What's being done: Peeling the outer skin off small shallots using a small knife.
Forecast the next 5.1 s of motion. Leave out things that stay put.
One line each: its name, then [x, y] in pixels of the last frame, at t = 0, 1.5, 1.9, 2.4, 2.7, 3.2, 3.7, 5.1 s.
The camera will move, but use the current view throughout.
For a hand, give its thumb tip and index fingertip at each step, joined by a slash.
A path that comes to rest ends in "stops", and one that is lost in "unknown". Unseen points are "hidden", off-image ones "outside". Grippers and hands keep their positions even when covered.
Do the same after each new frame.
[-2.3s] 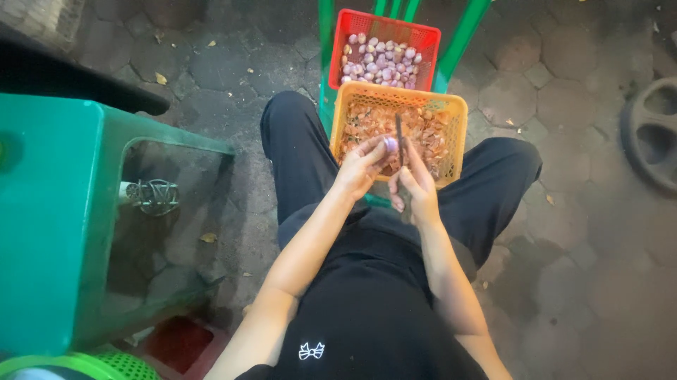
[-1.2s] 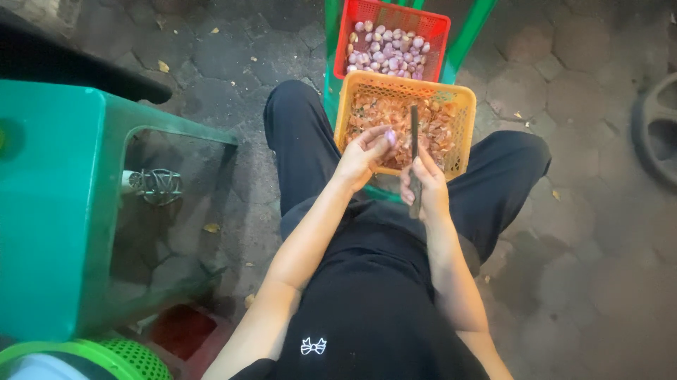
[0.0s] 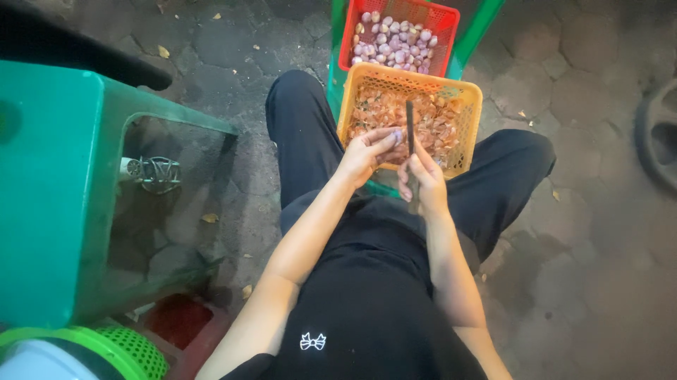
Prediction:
small knife: [413, 155] [402, 163] [404, 160] [412, 155] [422, 161] [423, 159] [409, 169] [405, 181]
left hand: [391, 137]/[400, 132] [393, 145]/[393, 128] [393, 145]/[393, 128] [388, 139]/[398, 130] [380, 84]/[380, 73] [368, 145]/[367, 137] [386, 159]/[375, 149] [406, 148]/[402, 143]
right hand: [412, 158]/[412, 132] [405, 162]/[407, 132] [411, 160]/[406, 134] [419, 152]/[407, 135] [428, 155]/[422, 141] [428, 154]/[435, 134] [406, 167]/[400, 163] [409, 174]/[409, 150]

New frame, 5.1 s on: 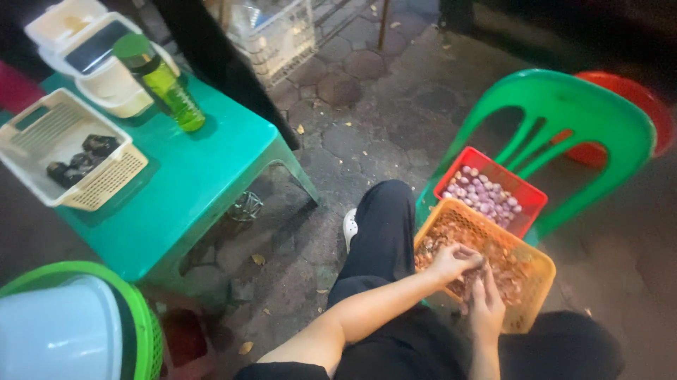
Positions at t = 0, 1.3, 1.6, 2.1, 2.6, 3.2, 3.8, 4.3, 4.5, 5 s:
small knife: [472, 285] [509, 276] [508, 278] [514, 287] [511, 284] [487, 275] [481, 264] [475, 257] [476, 272] [480, 274]
small purple shallot: [478, 261] [487, 269] [488, 274] [496, 275] [488, 273] [475, 245] [469, 242] [465, 239] [465, 242] [459, 246]
left hand: [480, 259]/[477, 255] [488, 268]/[492, 273] [486, 272]/[491, 272] [487, 273]/[498, 270] [489, 279]/[493, 268] [477, 254]/[480, 251] [472, 255]/[471, 254] [467, 248]/[470, 246] [465, 247]/[468, 250] [461, 251]/[462, 248]
right hand: [478, 280]/[485, 261] [491, 274]/[491, 276] [496, 274]/[491, 276] [509, 278]/[501, 284] [502, 273]/[499, 283] [490, 272]/[502, 257] [474, 269]/[492, 254] [476, 266]/[480, 250] [479, 269]/[484, 256] [482, 270]/[482, 256]

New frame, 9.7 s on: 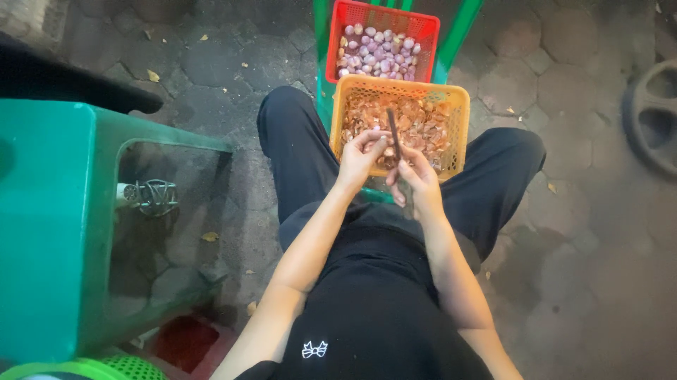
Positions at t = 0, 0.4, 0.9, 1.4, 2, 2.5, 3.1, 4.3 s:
left hand: [387, 146]/[390, 135] [384, 139]/[389, 132] [387, 138]/[392, 130] [383, 136]/[387, 130] [386, 137]/[389, 126] [383, 137]/[388, 130] [384, 138]/[388, 128] [388, 136]/[388, 119]
right hand: [403, 163]/[398, 145] [401, 163]/[396, 139] [405, 159]/[397, 138] [400, 161]/[398, 135] [405, 159]/[403, 133] [401, 159]/[394, 134] [401, 159]/[401, 130] [409, 154]/[402, 130]

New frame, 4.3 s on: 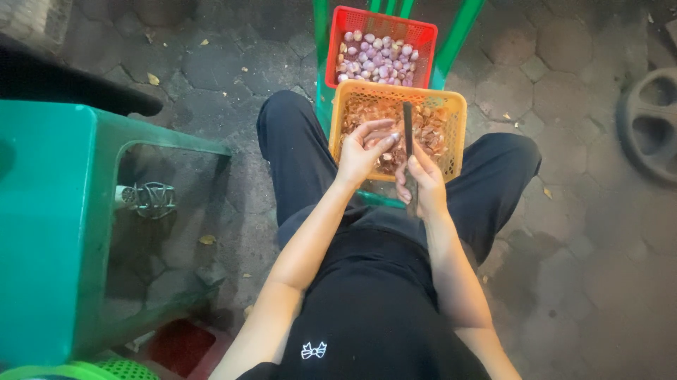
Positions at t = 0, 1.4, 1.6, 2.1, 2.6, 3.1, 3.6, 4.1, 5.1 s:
small knife: [410, 158] [409, 167] [408, 169] [403, 164] [401, 156] [408, 165] [413, 169] [416, 166] [397, 156]
small purple shallot: hidden hidden hidden [387, 134] [386, 142] [387, 147] [392, 151] [384, 146] [383, 135]
left hand: [392, 139]/[392, 123] [365, 109]/[371, 106] [362, 100]/[368, 115] [383, 133]/[383, 124] [389, 142]/[390, 134] [390, 151]/[388, 141] [389, 155]/[392, 145] [385, 150]/[390, 142] [389, 145]/[387, 137]
right hand: [413, 158]/[406, 133] [416, 161]/[413, 147] [412, 162]/[406, 153] [405, 161]/[407, 136] [398, 169]/[406, 139] [411, 167]/[405, 153] [414, 168]/[409, 154] [418, 163]/[415, 144] [394, 166]/[403, 138]

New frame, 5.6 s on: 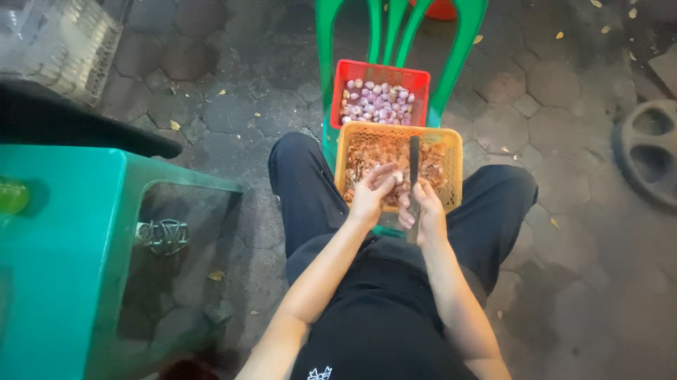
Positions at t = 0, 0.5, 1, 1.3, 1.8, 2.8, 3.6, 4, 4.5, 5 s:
small knife: [414, 189] [417, 191] [423, 190] [406, 194] [400, 195] [405, 197] [401, 194] [402, 198] [399, 199] [405, 195]
small purple shallot: [396, 176] [395, 174] [393, 174] [388, 173] [387, 172] [387, 176] [382, 173] [377, 174] [379, 174] [390, 171]
left hand: [393, 179]/[392, 167] [388, 177]/[391, 165] [388, 176]/[395, 164] [382, 174]/[387, 167] [383, 175]/[388, 168] [380, 177]/[388, 175] [377, 176]/[380, 169] [375, 177]/[377, 168] [372, 175]/[379, 170] [386, 174]/[391, 167]
right hand: [417, 185]/[410, 180] [418, 188]/[426, 166] [421, 188]/[419, 169] [406, 194]/[413, 169] [400, 199]/[403, 170] [403, 200]/[403, 173] [403, 192]/[397, 170] [402, 192]/[398, 170] [402, 195]/[393, 174] [410, 195]/[407, 169]

